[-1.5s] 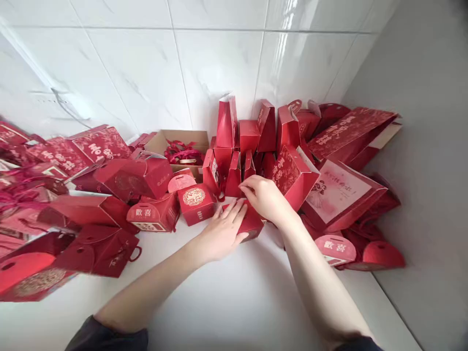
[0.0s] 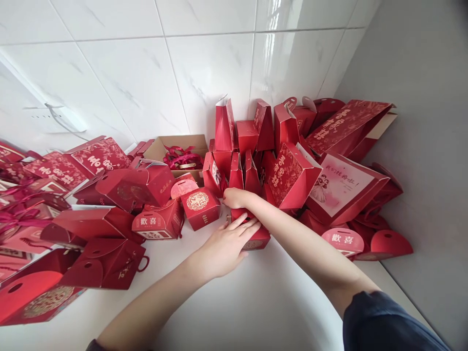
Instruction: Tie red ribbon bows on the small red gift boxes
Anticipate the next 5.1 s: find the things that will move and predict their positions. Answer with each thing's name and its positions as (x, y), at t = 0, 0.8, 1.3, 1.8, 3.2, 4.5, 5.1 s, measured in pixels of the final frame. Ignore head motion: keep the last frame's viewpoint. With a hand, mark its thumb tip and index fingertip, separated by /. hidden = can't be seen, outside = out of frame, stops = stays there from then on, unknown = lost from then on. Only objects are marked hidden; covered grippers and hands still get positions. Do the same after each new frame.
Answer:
red satin ribbon: hidden (252, 179) (265, 178) (277, 181) (247, 212) (271, 212) (264, 221)
left hand: (246, 251)/(261, 225) (248, 210)/(250, 207) (250, 186)/(258, 198) (236, 185)/(236, 197) (227, 209)/(224, 226) (259, 202)/(266, 202) (264, 207)/(258, 217)
right hand: (220, 205)/(222, 200) (269, 182)/(254, 171) (294, 174)/(284, 167) (342, 186)/(331, 168) (268, 203)/(275, 219) (270, 206)/(284, 216) (259, 213)/(264, 213)

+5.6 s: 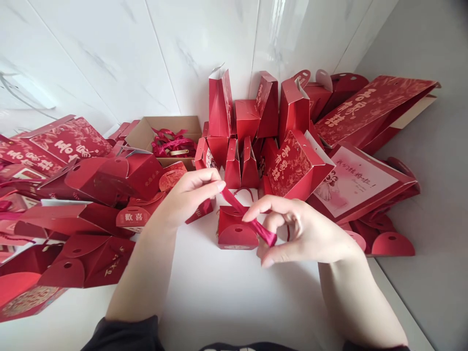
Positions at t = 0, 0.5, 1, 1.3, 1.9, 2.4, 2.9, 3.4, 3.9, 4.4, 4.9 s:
small red gift box with rope handles: (237, 229) (237, 229) (237, 229) (240, 232) (229, 224) stops
red satin ribbon: (249, 216) (253, 227) (262, 248) (284, 238) (276, 241) (273, 246) (274, 240) stops
left hand: (225, 183)/(212, 197) (251, 207)/(244, 217) (254, 205)/(249, 210) (244, 221)/(233, 220) (238, 216)/(233, 214) (240, 216)/(237, 204) (243, 218)/(239, 205) (234, 211)/(238, 212) (230, 207)/(230, 213) (231, 216)/(240, 207) (232, 213)/(238, 216)
right hand: (264, 269)/(248, 223) (252, 224)/(257, 226) (251, 213)/(250, 219) (273, 191)/(281, 211) (263, 196)/(269, 204) (259, 203)/(249, 209) (262, 201)/(250, 204) (254, 210)/(244, 214) (255, 212)/(247, 218) (254, 211)/(245, 217) (254, 215)/(242, 220)

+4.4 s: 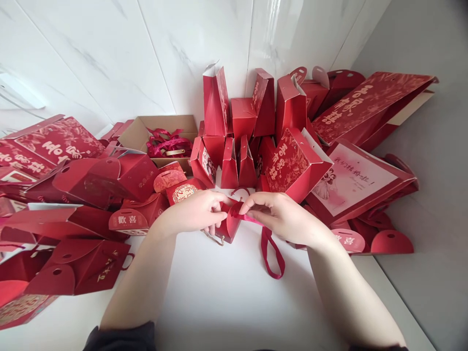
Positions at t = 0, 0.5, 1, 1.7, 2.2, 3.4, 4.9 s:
small red gift box with rope handles: (227, 223) (226, 224) (227, 224) (227, 225) (227, 226) hidden (237, 235)
red satin ribbon: (268, 243) (268, 244) (268, 245) (268, 242) (267, 242) (251, 248) (251, 248)
left hand: (227, 217)/(237, 207) (229, 214)/(235, 217) (225, 215)/(234, 208) (229, 219)/(237, 212) (234, 216)/(231, 220) unknown
right hand: (250, 212)/(241, 218) (250, 215)/(239, 221) (249, 220)/(244, 223) (250, 206)/(251, 220) (249, 204)/(245, 208) (238, 198)/(240, 208) (236, 207)/(231, 205)

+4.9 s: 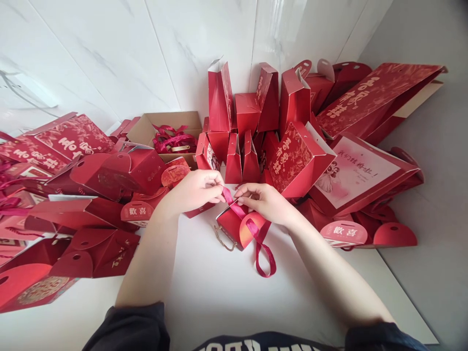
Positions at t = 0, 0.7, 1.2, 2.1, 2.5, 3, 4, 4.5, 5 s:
small red gift box with rope handles: (241, 224) (241, 223) (239, 224) (226, 218) (220, 232) (229, 248) (247, 245) (231, 247) (238, 247)
red satin ribbon: (255, 237) (215, 190) (185, 181) (190, 187) (224, 176) (249, 177) (249, 178) (238, 173) (244, 181)
left hand: (223, 191)/(222, 193) (172, 156)/(173, 154) (135, 155)/(137, 150) (114, 138)/(115, 153) (218, 128)/(223, 144) (237, 140)/(235, 124) (253, 162)/(240, 182) (245, 152)/(244, 162) (250, 159)/(246, 168)
right hand: (240, 199)/(235, 197) (251, 199)/(263, 211) (254, 233)/(274, 229) (265, 182)/(253, 183) (260, 162)/(247, 164) (253, 152)/(264, 152) (241, 141)/(244, 123) (261, 122)/(252, 158) (251, 127)/(249, 143)

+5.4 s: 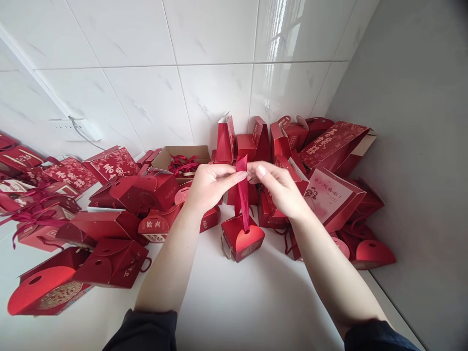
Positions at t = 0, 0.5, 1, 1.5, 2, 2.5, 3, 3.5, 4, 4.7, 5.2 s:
small red gift box with rope handles: (242, 238) (238, 233) (243, 238) (253, 246) (255, 246) (253, 243) (250, 245) (255, 252) (252, 249) (251, 240) (254, 236)
red satin ribbon: (243, 191) (239, 187) (245, 191) (251, 196) (253, 197) (254, 197) (260, 195) (261, 199) (264, 197) (269, 183) (260, 184)
left hand: (248, 174)/(247, 181) (246, 168)/(248, 173) (251, 178)/(247, 187) (256, 239)/(255, 221) (251, 235)/(259, 229) (249, 235)/(253, 227) (257, 237)/(261, 228) (258, 248)/(266, 241) (255, 250)/(258, 240) (249, 236)/(251, 225) (249, 229)/(261, 223)
right hand: (253, 170)/(242, 175) (246, 190)/(242, 190) (244, 160)/(246, 172) (254, 168)/(256, 178) (257, 172)/(259, 184) (259, 174)/(261, 184) (268, 165)/(270, 176) (266, 170)/(268, 180) (273, 170)/(273, 181) (288, 152)/(285, 166) (266, 160)/(269, 171)

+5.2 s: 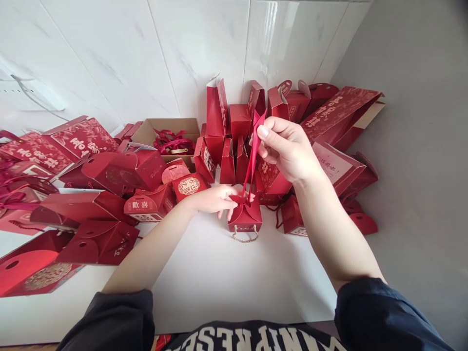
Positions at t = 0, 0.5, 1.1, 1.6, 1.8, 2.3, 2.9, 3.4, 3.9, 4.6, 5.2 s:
small red gift box with rope handles: (245, 214) (246, 214) (241, 214) (237, 224) (239, 223) (245, 225) (245, 224) (247, 223) (248, 222) (245, 217) (245, 217)
red satin ribbon: (252, 158) (251, 159) (252, 169) (249, 176) (248, 180) (257, 174) (259, 175) (251, 179) (248, 173) (254, 168) (255, 184)
left hand: (240, 207)/(252, 201) (246, 202)/(256, 198) (245, 207)/(247, 205) (244, 223)/(244, 218) (247, 224)/(246, 217) (244, 218)/(248, 210) (244, 215)/(244, 215) (247, 213)/(250, 211) (255, 218)/(248, 215) (240, 208)/(240, 201) (245, 204)/(244, 200)
right hand: (259, 127)/(262, 143) (255, 129)/(259, 144) (260, 142)/(263, 155) (256, 147)/(261, 160) (254, 154)/(259, 165) (266, 144)/(267, 158) (269, 145)/(267, 158) (255, 152)/(262, 165) (248, 142)/(256, 157) (265, 138)/(266, 152) (275, 159)/(273, 161)

